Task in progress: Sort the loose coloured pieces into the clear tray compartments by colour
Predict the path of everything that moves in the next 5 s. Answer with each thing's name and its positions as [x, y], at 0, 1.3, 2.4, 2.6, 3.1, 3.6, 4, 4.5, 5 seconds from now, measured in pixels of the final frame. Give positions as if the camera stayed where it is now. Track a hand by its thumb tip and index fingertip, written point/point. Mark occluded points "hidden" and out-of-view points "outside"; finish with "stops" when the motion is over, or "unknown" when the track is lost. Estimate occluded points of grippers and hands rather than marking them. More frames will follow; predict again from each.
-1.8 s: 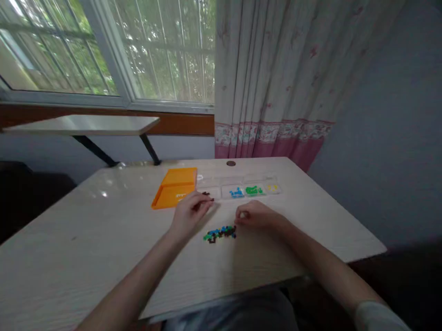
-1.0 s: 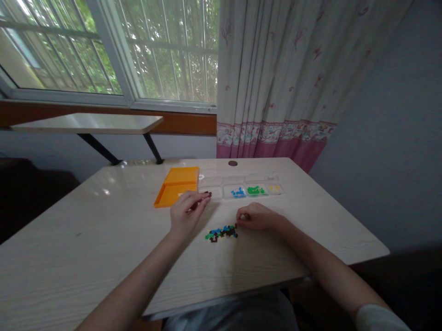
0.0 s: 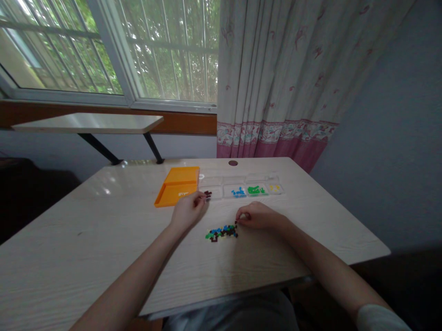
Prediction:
small brown piece: [236, 223] [228, 212] [210, 199] [211, 199] [211, 198] [203, 195] hidden hidden hidden
small brown piece: hidden hidden hidden hidden hidden [235, 225] [235, 222] [230, 213] [229, 214]
left hand: [205, 200]/[206, 198] [226, 216]/[227, 214] [209, 202]/[210, 199] [210, 202]/[210, 198] [208, 201]/[209, 198] [204, 198]/[203, 197] [201, 196]/[198, 196] [226, 217]/[227, 213] [225, 217]/[227, 215]
right hand: [242, 221]/[238, 221] [229, 214]/[229, 218] [239, 229]/[238, 225] [239, 228]/[236, 225] [240, 227]/[237, 225] [240, 226]/[237, 225] [239, 223]/[237, 222] [232, 214]/[232, 213] [231, 216]/[231, 214]

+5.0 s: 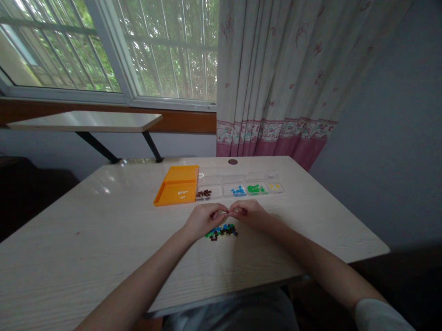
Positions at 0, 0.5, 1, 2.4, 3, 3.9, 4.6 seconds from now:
small brown piece: [229, 212] [212, 197] [212, 197] hidden hidden hidden hidden
small green piece: hidden hidden hidden [236, 222] [230, 214] [229, 212] [244, 194]
left hand: [224, 215]/[226, 214] [210, 201]/[210, 198] [209, 201]/[210, 197] [198, 192]/[197, 189] [224, 215]/[226, 213] [227, 215]/[226, 213] [218, 224]/[230, 225]
right hand: [230, 215]/[230, 213] [240, 224]/[233, 225] [240, 227]/[234, 226] [242, 222]/[236, 222] [234, 215]/[234, 214] [232, 214]/[231, 212] [245, 197]/[244, 196]

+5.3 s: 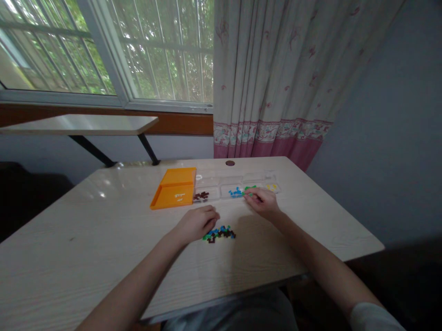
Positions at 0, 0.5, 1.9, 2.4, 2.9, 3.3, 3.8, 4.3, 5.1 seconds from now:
small green piece: hidden hidden hidden [227, 221] [225, 217] [225, 216] [244, 193] [249, 189] [252, 186]
left hand: [214, 221]/[219, 221] [214, 221]/[219, 221] [216, 220]/[218, 221] [219, 220]/[222, 223] [222, 221]/[223, 221] [222, 219]/[222, 220] [222, 224]/[222, 227] [221, 223]/[219, 226] [219, 221]/[217, 224]
right hand: [246, 196]/[245, 195] [246, 196]/[245, 194] [234, 226]/[228, 227] [230, 221]/[228, 220] [228, 219]/[226, 216] [229, 217]/[227, 216] [245, 195]/[244, 194] [250, 192]/[248, 190] [253, 188]/[252, 186]

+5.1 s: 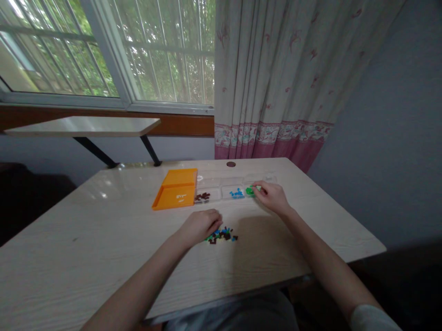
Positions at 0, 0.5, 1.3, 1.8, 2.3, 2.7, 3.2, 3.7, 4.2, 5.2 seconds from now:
small blue piece: hidden hidden [226, 213] [226, 213] [227, 211] [243, 196] [244, 195] [244, 194] [241, 189] hidden
left hand: [220, 222]/[218, 225] [221, 215]/[221, 219] [225, 209]/[225, 214] [226, 211]/[224, 216] [224, 212]/[222, 216] [200, 228]/[201, 229] [200, 232]/[203, 234] [200, 233]/[203, 233] [200, 234]/[204, 233] [225, 215]/[222, 217]
right hand: [254, 189]/[253, 187] [252, 191]/[250, 188] [227, 216]/[228, 212] [229, 216]/[227, 212] [230, 214]/[229, 211] [243, 199]/[243, 196] [246, 198]/[244, 195] [245, 197]/[244, 194] [244, 191]/[243, 188] [226, 217]/[225, 214]

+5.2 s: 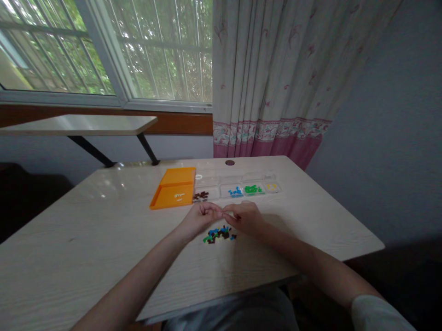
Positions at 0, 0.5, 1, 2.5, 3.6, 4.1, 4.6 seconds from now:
small white piece: [223, 212] [223, 213] [224, 212] [224, 213] [205, 197] [205, 196] [182, 193]
left hand: [223, 214]/[221, 216] [224, 214]/[223, 215] [223, 215]/[223, 214] [224, 216]/[221, 216] [204, 200]/[203, 198] [203, 199]/[202, 198] [183, 193]/[180, 193]
right hand: [225, 215]/[224, 212] [226, 216]/[224, 214] [225, 216]/[223, 213] [226, 216]/[225, 214] [237, 228]/[231, 225] [236, 230]/[231, 229] [236, 230]/[232, 229]

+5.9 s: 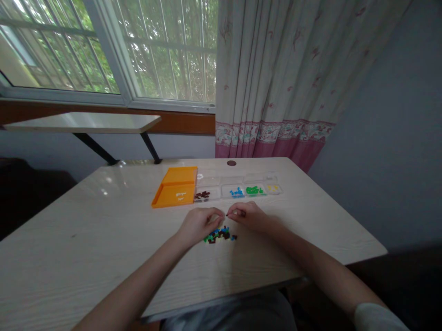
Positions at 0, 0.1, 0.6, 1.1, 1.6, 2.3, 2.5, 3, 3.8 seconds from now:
small brown piece: [227, 215] [226, 216] [226, 217] [211, 198] [210, 197] [199, 191] hidden hidden hidden
small blue piece: hidden hidden hidden hidden hidden hidden [226, 226] [224, 218] [227, 212]
left hand: [221, 219]/[223, 218] [222, 220]/[224, 219] [222, 219]/[224, 219] [209, 201]/[209, 200] [208, 202]/[209, 199] [198, 194]/[195, 193] [195, 194]/[192, 194] [221, 220]/[223, 220] [219, 220]/[225, 218]
right hand: [229, 217]/[230, 216] [229, 218]/[229, 217] [228, 219]/[228, 218] [234, 226]/[227, 226] [235, 228]/[228, 228] [233, 229]/[227, 229] [232, 227]/[227, 229] [228, 219]/[227, 217] [231, 212]/[230, 211]

